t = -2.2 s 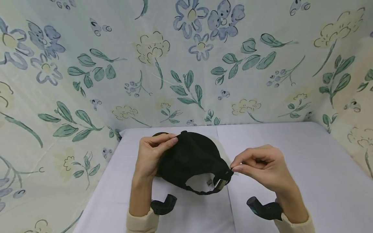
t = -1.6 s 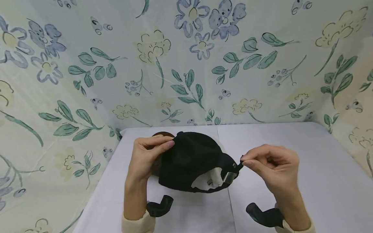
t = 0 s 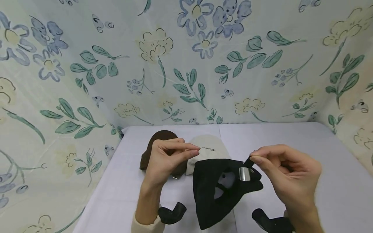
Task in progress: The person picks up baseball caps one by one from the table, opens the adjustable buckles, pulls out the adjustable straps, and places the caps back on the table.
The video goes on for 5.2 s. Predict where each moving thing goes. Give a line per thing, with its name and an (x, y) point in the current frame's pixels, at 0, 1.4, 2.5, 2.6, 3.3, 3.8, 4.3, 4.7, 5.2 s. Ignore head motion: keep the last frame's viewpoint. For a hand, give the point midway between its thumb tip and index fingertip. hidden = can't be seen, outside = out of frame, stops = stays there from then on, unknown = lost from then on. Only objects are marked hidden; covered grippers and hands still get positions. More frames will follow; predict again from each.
black baseball cap: (220, 190) (217, 196) (216, 192) (217, 191) (213, 190) (208, 188) (207, 186) stops
left hand: (200, 153) (220, 167) (218, 160) (218, 159) (209, 154) (204, 149) (203, 151) (203, 151) (206, 153)
right hand: (258, 157) (226, 165) (226, 162) (227, 161) (218, 167) (216, 167) stops

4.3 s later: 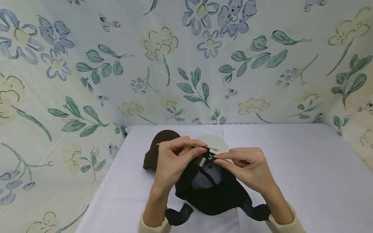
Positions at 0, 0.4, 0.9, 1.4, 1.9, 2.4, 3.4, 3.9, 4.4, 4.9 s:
left hand: (207, 149) (207, 149) (210, 151) (214, 156) (211, 151) (209, 150) (212, 151) (211, 154) (213, 154) (201, 145)

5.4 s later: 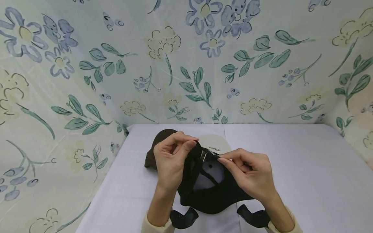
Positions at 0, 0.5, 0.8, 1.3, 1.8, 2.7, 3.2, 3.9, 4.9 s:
black baseball cap: (210, 181) (202, 180) (202, 180) (207, 177) (221, 174) (234, 168) (241, 166) (240, 166) (228, 166)
left hand: (199, 141) (174, 135) (172, 134) (173, 132) (186, 134) (211, 138) (228, 143) (233, 145) (216, 141)
right hand: (225, 161) (222, 165) (220, 164) (224, 161) (234, 153) (255, 141) (263, 138) (261, 139) (249, 151)

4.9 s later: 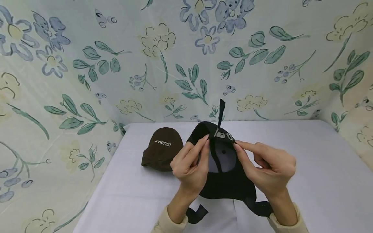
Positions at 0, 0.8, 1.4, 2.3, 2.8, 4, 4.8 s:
black baseball cap: (223, 163) (214, 158) (220, 162) (228, 166) (239, 164) (239, 161) (240, 159)
left hand: (211, 139) (210, 140) (217, 141) (224, 144) (226, 145) (220, 141) (223, 144)
right hand: (243, 148) (231, 148) (234, 148) (241, 145) (258, 135) (268, 127) (264, 130)

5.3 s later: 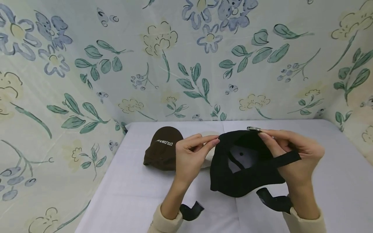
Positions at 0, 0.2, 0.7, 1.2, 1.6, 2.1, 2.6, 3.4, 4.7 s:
black baseball cap: (244, 162) (244, 163) (244, 171) (244, 174) (242, 176) (226, 176) (223, 182) (220, 184) (222, 188)
left hand: (221, 141) (222, 141) (225, 143) (229, 149) (227, 150) (226, 153) (229, 160) (221, 160) (223, 174)
right hand: (268, 133) (272, 133) (279, 136) (275, 139) (273, 141) (265, 179) (249, 166) (229, 155) (230, 161)

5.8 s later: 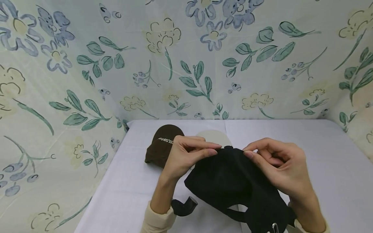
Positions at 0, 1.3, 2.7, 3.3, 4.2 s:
black baseball cap: (234, 183) (236, 180) (297, 154) (277, 158) (274, 166)
left hand: (219, 149) (225, 148) (291, 127) (278, 137) (273, 144)
right hand: (251, 155) (256, 151) (319, 127) (300, 140) (294, 148)

